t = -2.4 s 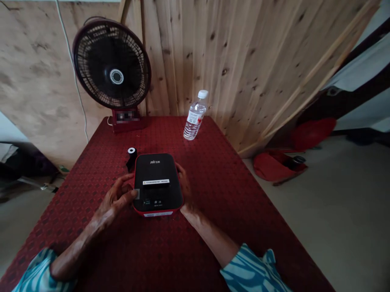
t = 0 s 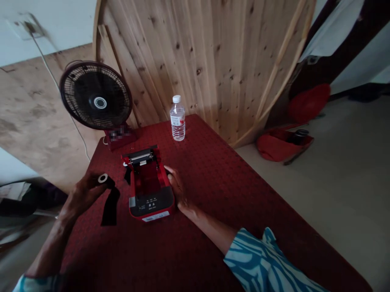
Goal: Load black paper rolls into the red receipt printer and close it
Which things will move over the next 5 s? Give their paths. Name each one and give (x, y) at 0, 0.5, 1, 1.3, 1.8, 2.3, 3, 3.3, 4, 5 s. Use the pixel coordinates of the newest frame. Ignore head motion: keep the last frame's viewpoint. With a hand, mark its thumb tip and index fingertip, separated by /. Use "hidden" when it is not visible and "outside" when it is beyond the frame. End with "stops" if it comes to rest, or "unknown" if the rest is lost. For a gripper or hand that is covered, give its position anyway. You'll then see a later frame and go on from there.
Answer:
black paper roll with white core: (127, 170) (127, 170) (114, 166) (109, 179) (149, 181) (148, 181) (151, 183) (151, 183) (151, 183) hidden
left hand: (108, 183)/(105, 178) (117, 169)/(117, 165) (111, 165)/(113, 163) (106, 181)/(110, 171) (147, 182)/(149, 174) (150, 183)/(153, 183) (149, 190)/(149, 193) (151, 195)/(153, 197) (152, 218)/(154, 206) (130, 207)/(135, 196)
right hand: (169, 175)/(163, 167) (169, 174)/(163, 167) (169, 174)/(163, 167) (170, 174)/(162, 167) (169, 174)/(161, 167) (169, 174)/(161, 166) (169, 173)/(162, 166) (169, 174)/(162, 166) (162, 147)/(154, 149) (167, 176)/(164, 168)

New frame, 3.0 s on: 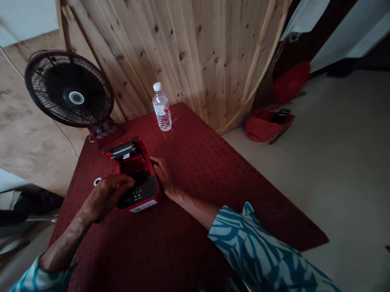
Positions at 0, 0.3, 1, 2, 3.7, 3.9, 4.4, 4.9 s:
left hand: (133, 182)/(136, 185) (134, 187)/(138, 189) (138, 208)/(139, 197) (117, 201)/(121, 190) (124, 209)/(118, 196) (125, 208)/(119, 195) (124, 209)/(118, 197) (117, 187)/(120, 181)
right hand: (155, 164)/(147, 158) (155, 165)/(148, 158) (144, 139)/(138, 142) (152, 167)/(149, 160) (154, 165)/(152, 158) stops

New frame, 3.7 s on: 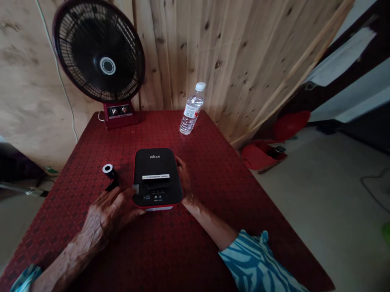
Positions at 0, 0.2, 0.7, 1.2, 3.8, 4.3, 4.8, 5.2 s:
black paper roll with white core: hidden hidden hidden hidden (161, 169) (121, 151) (125, 155) (125, 155)
left hand: (141, 209)/(135, 192) (139, 208)/(135, 191) (140, 209)/(135, 193) (139, 182)/(135, 174) (157, 173)/(166, 165) (120, 152)/(119, 143) (124, 155)/(121, 147) (109, 178)/(110, 167)

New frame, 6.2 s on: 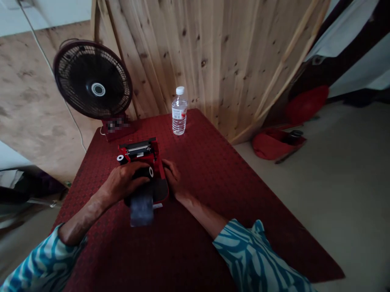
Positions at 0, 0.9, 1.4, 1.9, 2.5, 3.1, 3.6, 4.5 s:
red and black receipt printer: (146, 174) (147, 177) (148, 177) (145, 182) (146, 182) (148, 181) (149, 183) (152, 182)
left hand: (147, 178)/(150, 168) (142, 195)/(144, 185) (140, 198)/(145, 197) (142, 208)/(144, 199) (130, 203)/(132, 183) (124, 197)/(131, 181) (123, 182)/(128, 174) (130, 190)/(132, 174)
right hand: (165, 168)/(159, 160) (165, 168)/(161, 161) (166, 167)/(162, 160) (167, 148)/(158, 152) (164, 168)/(161, 163) (167, 168)/(163, 161) (166, 168)/(163, 164) (166, 169)/(165, 164)

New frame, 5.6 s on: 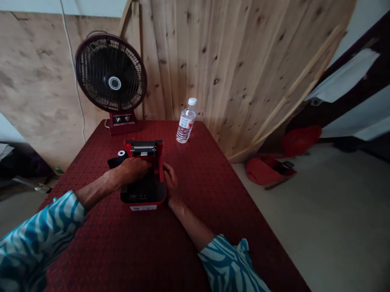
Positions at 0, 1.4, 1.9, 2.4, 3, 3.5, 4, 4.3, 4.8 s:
red and black receipt printer: (144, 178) (147, 177) (146, 177) (144, 174) (143, 173) (146, 164) (146, 170) (143, 173) (143, 174)
black paper roll with white core: (122, 156) (122, 156) (123, 157) (108, 162) (139, 178) (128, 191) (142, 173) stops
left hand: (147, 171)/(151, 173) (104, 172)/(104, 166) (122, 157)/(125, 155) (106, 159)/(110, 152) (135, 179)/(143, 169) (126, 180)/(141, 175) (145, 178)/(148, 172) (147, 176)/(152, 169) (146, 174)/(150, 170)

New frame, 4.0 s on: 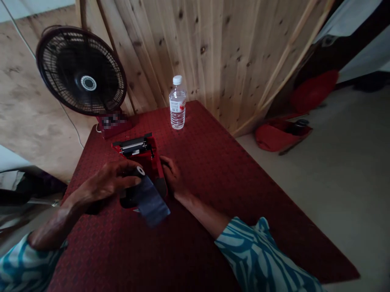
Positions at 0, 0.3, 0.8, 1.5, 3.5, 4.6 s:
red and black receipt printer: (143, 170) (140, 174) (141, 175) (143, 174) (143, 181) (146, 181)
black paper roll with white core: (135, 177) (142, 173) (142, 172) (144, 177) stops
left hand: (139, 181)/(143, 172) (144, 176)/(148, 168) (144, 174)/(148, 169) (137, 184)/(141, 183) (127, 207)/(128, 186) (125, 190)/(126, 173)

